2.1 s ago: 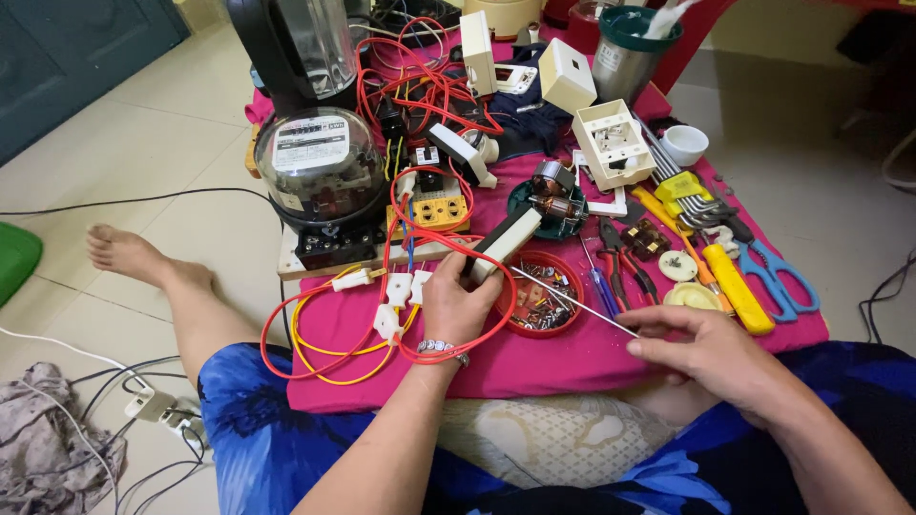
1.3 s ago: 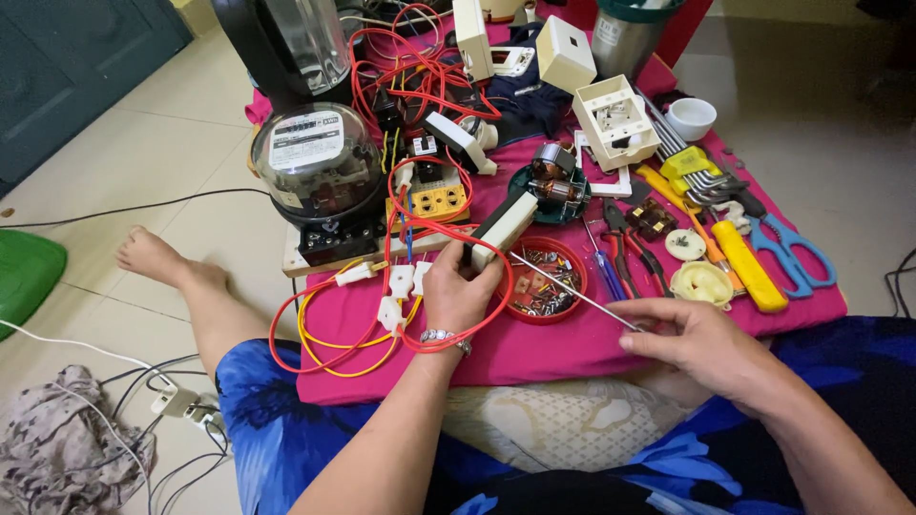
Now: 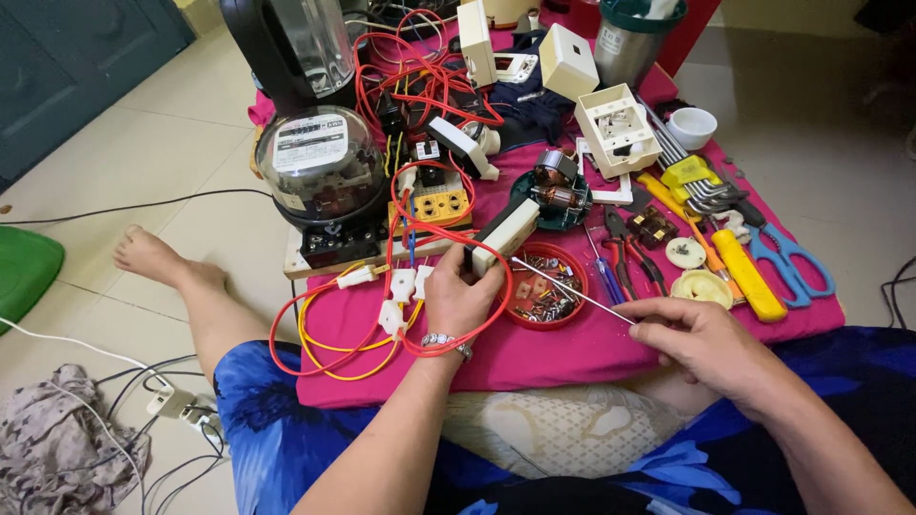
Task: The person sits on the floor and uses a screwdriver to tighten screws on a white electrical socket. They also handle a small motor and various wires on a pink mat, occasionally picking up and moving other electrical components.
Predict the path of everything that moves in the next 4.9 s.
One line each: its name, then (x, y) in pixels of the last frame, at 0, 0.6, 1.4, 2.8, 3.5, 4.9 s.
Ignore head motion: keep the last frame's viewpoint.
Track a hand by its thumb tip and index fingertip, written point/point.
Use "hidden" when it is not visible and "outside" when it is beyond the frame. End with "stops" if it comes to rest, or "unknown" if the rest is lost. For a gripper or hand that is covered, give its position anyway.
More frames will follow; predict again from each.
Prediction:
white socket block with dark base: (502, 235) (503, 233) (491, 231) (475, 238) (467, 239) (460, 243)
long red-handled screwdriver: (623, 318) (622, 324) (628, 321) (620, 297) (604, 313) (607, 322)
red cord with white plug: (438, 289) (438, 289) (435, 293) (385, 301) (352, 300) (301, 335)
left hand: (496, 270)/(484, 254) (497, 269)/(484, 248) (488, 262)/(476, 244) (451, 240)/(440, 229) (500, 253)/(416, 205) (482, 262)/(445, 240)
right hand: (640, 334)/(616, 318) (636, 336)/(613, 317) (652, 337)/(627, 320) (639, 313)/(617, 296) (608, 320)/(593, 296) (620, 339)/(605, 321)

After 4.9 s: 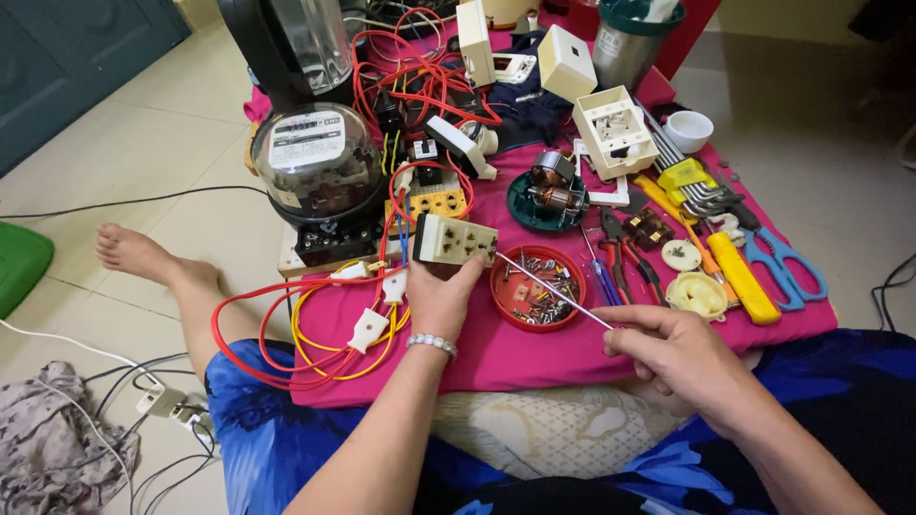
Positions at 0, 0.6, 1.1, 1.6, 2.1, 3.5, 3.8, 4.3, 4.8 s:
white socket block with dark base: (455, 242) (456, 249) (463, 252) (472, 247) stops
long red-handled screwdriver: (601, 322) (602, 327) (605, 336) (616, 330) stops
left hand: (478, 260)/(440, 238) (479, 268)/(436, 230) (485, 272)/(459, 237) (494, 269)/(467, 230) (497, 269)/(473, 231) (498, 274)/(471, 233) (497, 275)/(472, 235) (495, 267)/(470, 233) (494, 275)/(467, 229)
right hand: (614, 339)/(599, 322) (615, 337)/(597, 327) (625, 330)/(610, 359) (620, 358)/(607, 325) (641, 346)/(616, 360) (644, 341)/(624, 362) (643, 342)/(620, 331) (639, 340)/(610, 335) (635, 359)/(620, 336)

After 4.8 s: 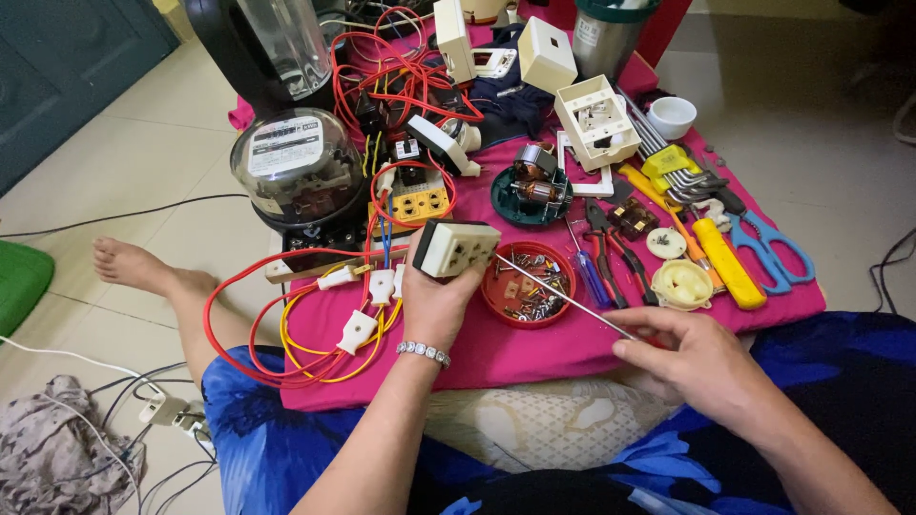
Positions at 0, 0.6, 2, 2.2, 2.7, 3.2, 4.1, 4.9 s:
right hand: (621, 351)/(607, 328) (633, 337)/(608, 327) (638, 329)/(618, 333) (630, 346)/(618, 326) stops

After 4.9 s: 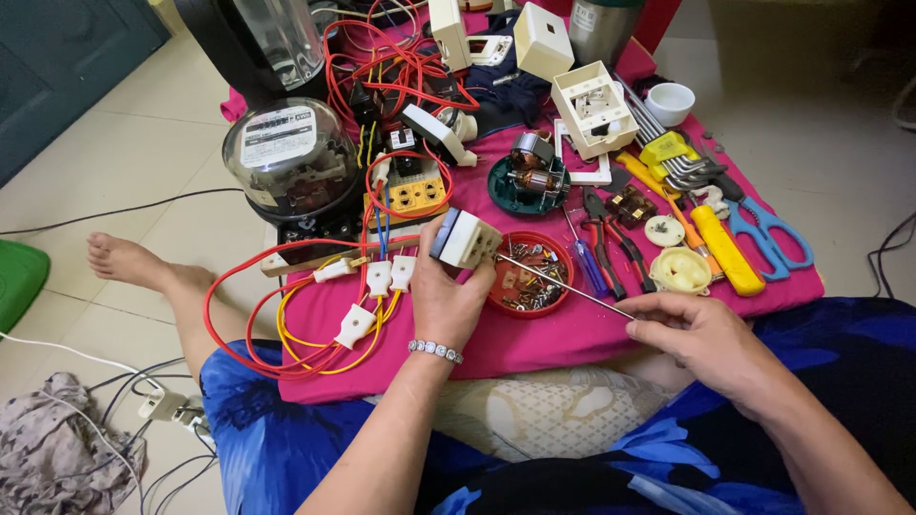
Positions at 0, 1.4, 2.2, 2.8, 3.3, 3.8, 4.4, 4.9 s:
long red-handled screwdriver: (614, 309) (607, 312) (601, 304) (602, 299) (597, 295) stops
left hand: (484, 266)/(454, 216) (484, 264)/(456, 216) (495, 268)/(466, 217) (501, 267)/(464, 217) stops
right hand: (634, 331)/(621, 317) (613, 329)/(604, 327) (591, 310)/(593, 310) (587, 289)/(584, 308) (581, 294)/(577, 301) (575, 299)/(574, 289) (563, 289)/(563, 285) (565, 283)/(555, 286)

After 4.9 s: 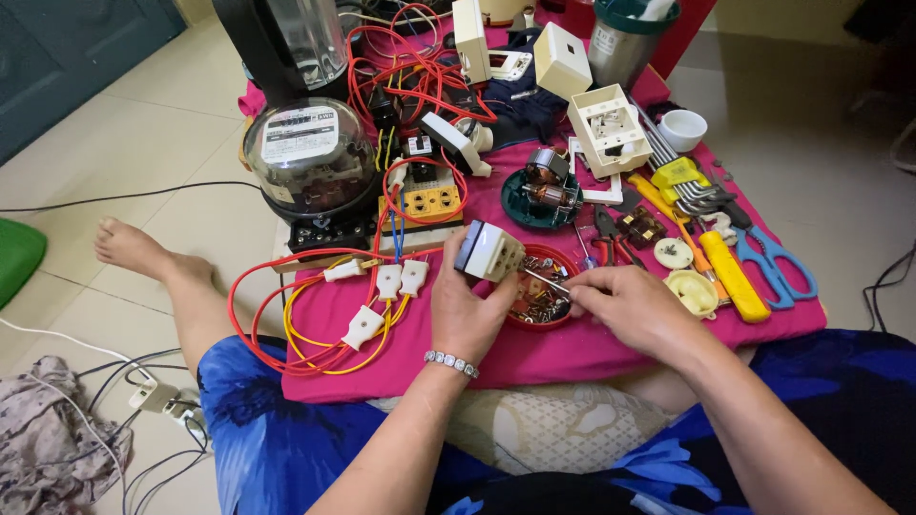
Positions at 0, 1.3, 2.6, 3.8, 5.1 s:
long red-handled screwdriver: (604, 310) (617, 329) (591, 312) (587, 317) (575, 321)
right hand: (577, 296)/(566, 298) (556, 261)/(551, 272) (531, 266)/(532, 273) (532, 271)/(535, 275) (519, 261)/(523, 271)

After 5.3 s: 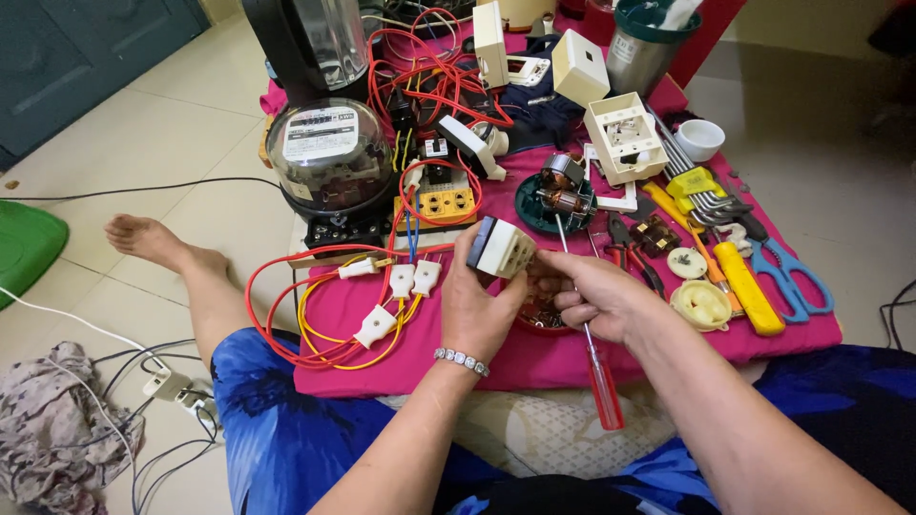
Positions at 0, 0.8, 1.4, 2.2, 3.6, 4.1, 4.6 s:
long red-handled screwdriver: (585, 325) (581, 324) (579, 324) (580, 319) (575, 318) (580, 293) (579, 310)

